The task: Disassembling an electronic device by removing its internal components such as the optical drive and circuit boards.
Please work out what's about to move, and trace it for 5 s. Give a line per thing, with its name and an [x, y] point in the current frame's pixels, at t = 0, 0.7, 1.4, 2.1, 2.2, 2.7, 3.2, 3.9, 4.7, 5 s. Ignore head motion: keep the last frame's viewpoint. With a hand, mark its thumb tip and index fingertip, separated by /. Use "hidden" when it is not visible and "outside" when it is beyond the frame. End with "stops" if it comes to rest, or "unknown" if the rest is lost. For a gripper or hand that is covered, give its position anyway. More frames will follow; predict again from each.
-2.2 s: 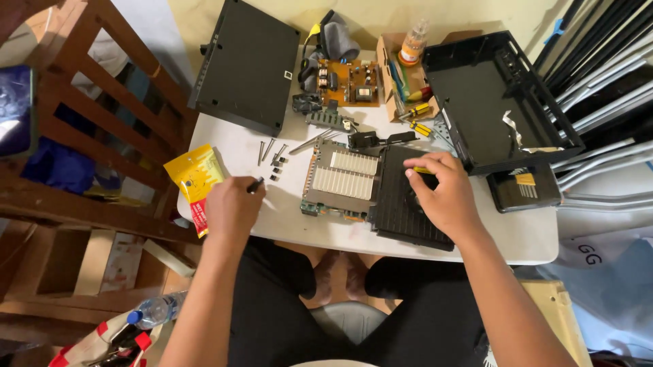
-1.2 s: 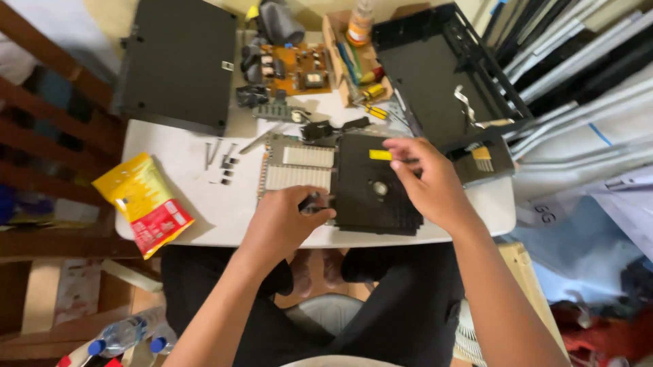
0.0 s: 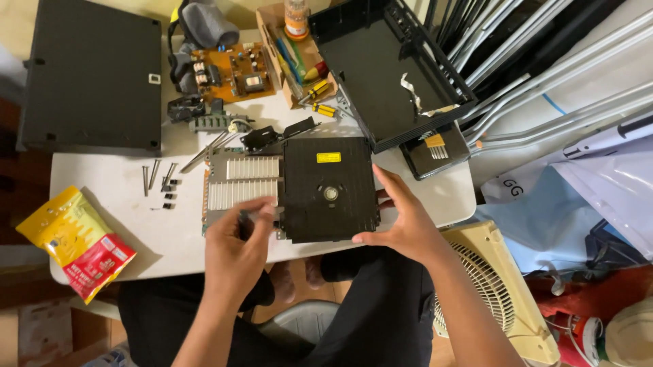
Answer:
black precision screwdriver: [244, 221] [347, 130] [324, 126] [349, 130] [351, 131] [363, 138] [356, 140] [352, 147] stops
black optical drive cover with yellow label: [330, 191] [311, 200] stops
console chassis with mainboard and heatsink: [243, 190] [221, 192] stops
left hand: [271, 214]/[277, 206] [360, 147]/[361, 133] [337, 131]/[336, 137] [356, 143]/[363, 139] [362, 158]/[360, 159] [362, 151]/[357, 154] [359, 151]/[354, 157] [367, 164]/[351, 158] [366, 167]/[352, 160] [367, 167]/[360, 161]
right hand: [355, 243]/[376, 164] [346, 199]/[357, 171] [347, 198]/[358, 171] [380, 163]/[380, 148] [357, 143]/[371, 114] [350, 122]/[332, 107] [346, 129]/[345, 117] [343, 133]/[344, 124] stops

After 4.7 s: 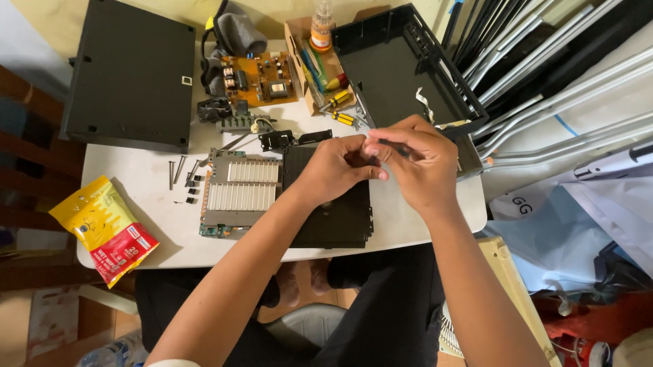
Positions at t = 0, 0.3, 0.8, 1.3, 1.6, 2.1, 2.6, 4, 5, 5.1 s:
black precision screwdriver: [373, 156] [377, 156] [377, 157] [380, 150] [377, 149] [372, 147] [369, 146] [267, 175] [266, 221] [261, 220]
left hand: [386, 174]/[373, 167] [387, 175]/[380, 169] [384, 173]/[375, 163] [381, 163]/[380, 161] [383, 164]/[382, 162] [379, 165]/[380, 162] [376, 166]/[369, 160] [289, 220]/[268, 207] [297, 240]/[272, 230] [295, 237]/[265, 234]
right hand: [367, 144]/[372, 131] [370, 141]/[370, 130] [374, 141]/[376, 131] [373, 142]/[370, 127] [378, 137]/[367, 128] [381, 132]/[376, 125] [377, 179]/[382, 164] [372, 201]/[377, 194] [358, 238]/[358, 195] [363, 231]/[359, 197]

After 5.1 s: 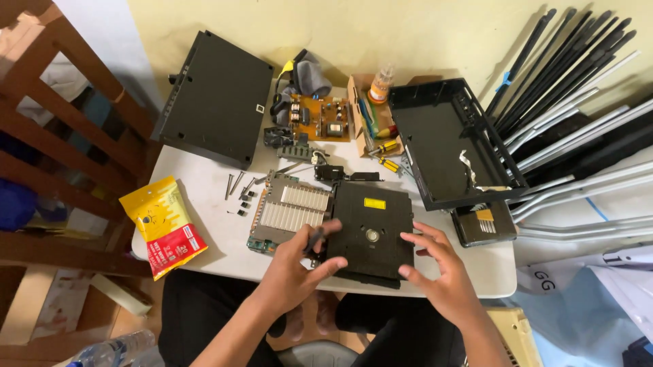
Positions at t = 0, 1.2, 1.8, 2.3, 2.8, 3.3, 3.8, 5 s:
black precision screwdriver: [313, 240] [212, 206] [194, 212] [185, 221] [193, 222] [210, 217] [206, 215] [190, 220]
black optical drive cover with yellow label: [371, 233] [303, 203] [290, 198] [280, 197] [287, 200] [305, 203] [300, 194] [285, 198]
left hand: [341, 261]/[314, 254] [255, 209]/[234, 225] [242, 208]/[218, 228] [234, 209]/[210, 236] [244, 212]/[224, 236] [258, 210]/[235, 236] [253, 204]/[233, 231] [239, 209]/[216, 238]
right hand: [402, 268]/[401, 236] [369, 290]/[372, 260] [364, 307]/[391, 243] [371, 222]/[376, 172] [373, 233]/[369, 200] [354, 240]/[355, 216] [348, 294]/[360, 235] [356, 290]/[353, 238]

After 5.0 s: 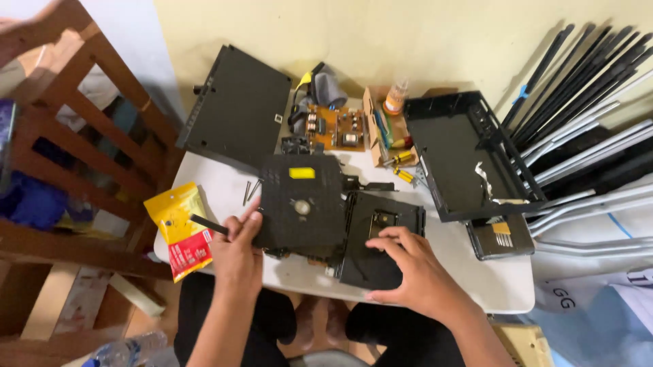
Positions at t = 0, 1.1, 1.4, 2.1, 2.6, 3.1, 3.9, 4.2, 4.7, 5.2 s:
black precision screwdriver: [211, 225] [213, 222] [225, 220] [239, 220] [244, 221] [243, 225] [244, 226] [246, 223] [248, 221] [234, 222]
black optical drive cover with yellow label: [302, 206] [299, 223] stops
left hand: [257, 216]/[235, 243] [253, 221]/[230, 243] [258, 222]/[238, 241] [268, 223]/[250, 243] [269, 224]/[252, 244] [269, 226]/[251, 248] [270, 227]/[253, 248] [271, 227]/[254, 247] [272, 226]/[254, 247] [259, 219]/[248, 214]
right hand: [370, 300]/[367, 248] [362, 295]/[362, 248] [363, 293]/[363, 247] [353, 296]/[353, 244] [345, 280]/[352, 245] [341, 296]/[353, 229] [353, 288]/[355, 256] [376, 300]/[379, 268] [402, 300]/[392, 266] [400, 304]/[408, 251]

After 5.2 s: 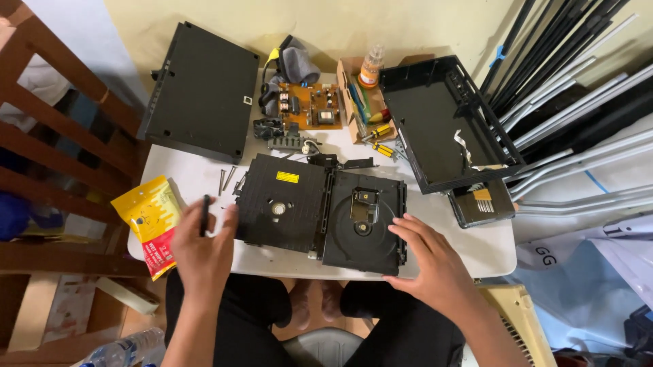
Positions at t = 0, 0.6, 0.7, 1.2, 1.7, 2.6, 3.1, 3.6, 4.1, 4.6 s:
black precision screwdriver: [205, 214] [353, 281] [353, 281] [354, 280] [352, 279] [351, 282] [349, 287] [352, 279] [326, 266] [319, 257]
left hand: [231, 209]/[220, 204] [337, 273]/[352, 255] [338, 274]/[353, 255] [333, 280]/[353, 257] [324, 282]/[351, 257] [337, 279]/[350, 259] [316, 284]/[347, 262] [352, 273]/[350, 257] [342, 268]/[334, 298] [345, 256]/[341, 286]
right hand: [385, 280]/[389, 228] [389, 274]/[389, 237] [390, 271]/[390, 237] [387, 273]/[390, 238] [384, 275]/[402, 247] [407, 250]/[408, 234] [400, 239]/[403, 216] [398, 223]/[399, 207] [400, 207]/[402, 202] [399, 196]/[398, 189]

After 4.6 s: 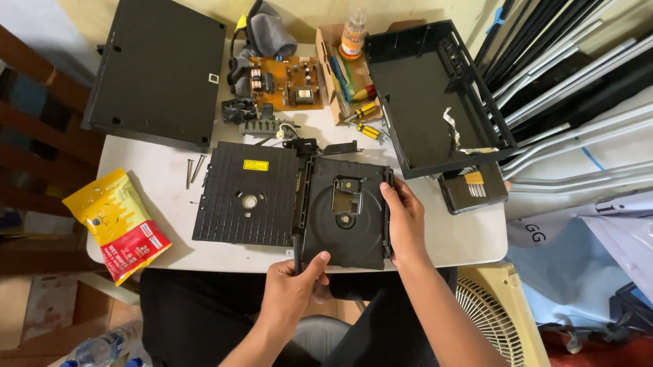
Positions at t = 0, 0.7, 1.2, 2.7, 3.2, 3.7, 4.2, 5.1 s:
black precision screwdriver: [298, 255] [314, 262] [315, 276] [302, 265] [276, 250] [281, 261] [293, 260] [328, 232]
black optical drive disc tray: [345, 217] [344, 219] [342, 229] [349, 235] [348, 233] [350, 235] stops
left hand: [327, 252]/[322, 285] [350, 255]/[346, 287] [350, 268]/[338, 306] [322, 261]/[327, 268] [293, 241]/[306, 261] [296, 247]/[316, 253] [305, 252]/[310, 244] [339, 233]/[354, 213]
right hand: [385, 185]/[384, 175] [384, 186]/[386, 175] [385, 185]/[383, 175] [386, 207]/[389, 191] [381, 218]/[389, 201] [384, 218]/[393, 202] [383, 222]/[393, 205] [380, 229]/[395, 212]

